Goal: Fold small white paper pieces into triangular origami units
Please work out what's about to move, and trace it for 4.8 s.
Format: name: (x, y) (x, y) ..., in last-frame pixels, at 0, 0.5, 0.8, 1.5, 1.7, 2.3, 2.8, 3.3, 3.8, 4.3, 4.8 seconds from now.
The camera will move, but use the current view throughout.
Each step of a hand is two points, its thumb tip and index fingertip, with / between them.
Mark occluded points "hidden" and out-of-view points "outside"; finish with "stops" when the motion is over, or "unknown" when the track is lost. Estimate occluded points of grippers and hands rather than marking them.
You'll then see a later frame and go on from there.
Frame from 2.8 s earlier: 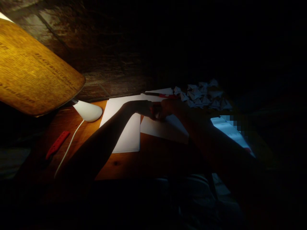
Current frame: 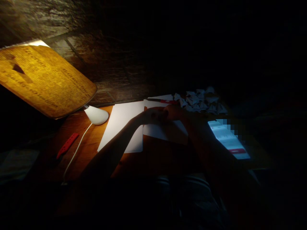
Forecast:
small folded white paper piece: (160, 116) (160, 117) (158, 117) (157, 117) (156, 116) stops
left hand: (159, 118)/(158, 121) (158, 123)/(158, 119) (159, 125)/(157, 122) (156, 119)/(158, 116) (158, 117)/(155, 117) (158, 116)/(154, 119) (159, 117)/(156, 119) (158, 121)/(156, 122) (160, 118)/(153, 123) stops
right hand: (165, 122)/(163, 119) (165, 123)/(165, 119) (163, 124)/(161, 120) (160, 119)/(159, 119) (156, 113)/(159, 117) (155, 114)/(157, 116) (156, 112)/(158, 113) (156, 116)/(154, 115) (157, 115)/(156, 116) stops

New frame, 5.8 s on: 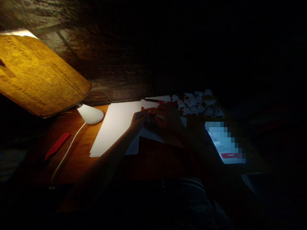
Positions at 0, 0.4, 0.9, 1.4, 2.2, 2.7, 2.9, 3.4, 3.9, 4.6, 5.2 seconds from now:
left hand: (152, 112)/(151, 118) (157, 115)/(153, 121) (154, 118)/(153, 119) (154, 114)/(152, 120) (151, 111)/(151, 116) (154, 113)/(152, 112) (153, 114)/(152, 113) (153, 114)/(153, 112) (151, 114)/(152, 113) stops
right hand: (155, 116)/(149, 114) (156, 114)/(154, 114) (154, 116)/(153, 118) (155, 116)/(153, 118) (152, 112)/(154, 108) (151, 112)/(154, 114) (152, 112)/(155, 115) (153, 113)/(154, 114) (156, 114)/(153, 115) (152, 113)/(154, 114) (153, 113)/(153, 115)

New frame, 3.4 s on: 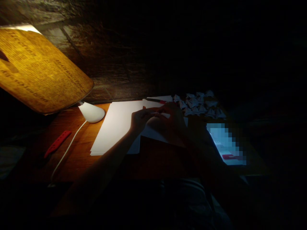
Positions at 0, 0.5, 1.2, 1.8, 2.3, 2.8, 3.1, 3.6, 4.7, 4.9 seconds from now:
left hand: (155, 113)/(155, 112) (153, 113)/(154, 113) (154, 113)/(154, 112) (154, 114)/(154, 114) (158, 115)/(156, 112) (157, 117)/(155, 119) (157, 113)/(153, 118) (155, 112)/(151, 117) (159, 115)/(154, 120) (159, 116)/(153, 121)

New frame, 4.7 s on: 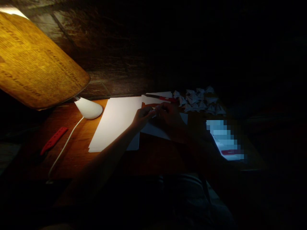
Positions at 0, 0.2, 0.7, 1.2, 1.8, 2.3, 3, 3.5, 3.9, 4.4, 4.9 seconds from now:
left hand: (158, 111)/(154, 116) (158, 112)/(153, 117) (159, 113)/(153, 119) (158, 110)/(154, 116) (157, 113)/(152, 118) (159, 114)/(154, 117) (150, 109)/(148, 110) (150, 108)/(148, 105) (156, 111)/(150, 112) (155, 111)/(152, 113) (154, 113)/(152, 114)
right hand: (155, 107)/(157, 113) (153, 108)/(155, 113) (154, 110)/(157, 114) (154, 107)/(159, 113) (154, 109)/(160, 114) (155, 107)/(161, 113) (155, 105)/(156, 102) (154, 111)/(157, 111) (153, 111)/(156, 109) (153, 110)/(157, 111) (154, 110)/(158, 112)

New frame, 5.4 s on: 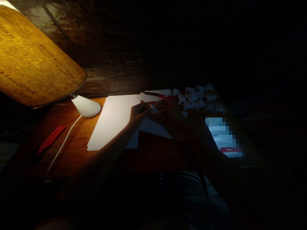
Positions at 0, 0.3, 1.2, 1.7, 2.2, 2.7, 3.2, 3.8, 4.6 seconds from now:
small folded white paper piece: (154, 109) (155, 109) (158, 106) (180, 98) (181, 98) (188, 96) hidden hidden hidden
left hand: (153, 109)/(150, 111) (152, 107)/(152, 108) (150, 107)/(150, 105) (151, 108)/(151, 107) (152, 109)/(153, 110) (153, 110)/(153, 111) (155, 121)/(155, 108) (150, 121)/(156, 109) (151, 120)/(152, 106)
right hand: (155, 104)/(157, 107) (155, 103)/(159, 107) (161, 101)/(163, 105) (180, 98)/(178, 100) (176, 98)/(176, 100) (192, 89)/(186, 91) (171, 105)/(170, 103) (174, 106)/(174, 101) (166, 105)/(165, 105)

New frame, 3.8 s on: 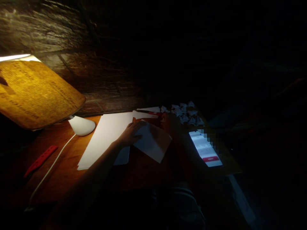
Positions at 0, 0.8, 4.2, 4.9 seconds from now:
white paper sheet: (151, 141) (151, 142) (144, 130) (143, 130)
left hand: (142, 136)/(147, 124) (142, 135)/(144, 122) (131, 116)/(132, 121) (126, 115)/(125, 120)
right hand: (162, 122)/(163, 117) (155, 121)/(154, 122) (151, 117)/(151, 118) (150, 118)/(151, 120)

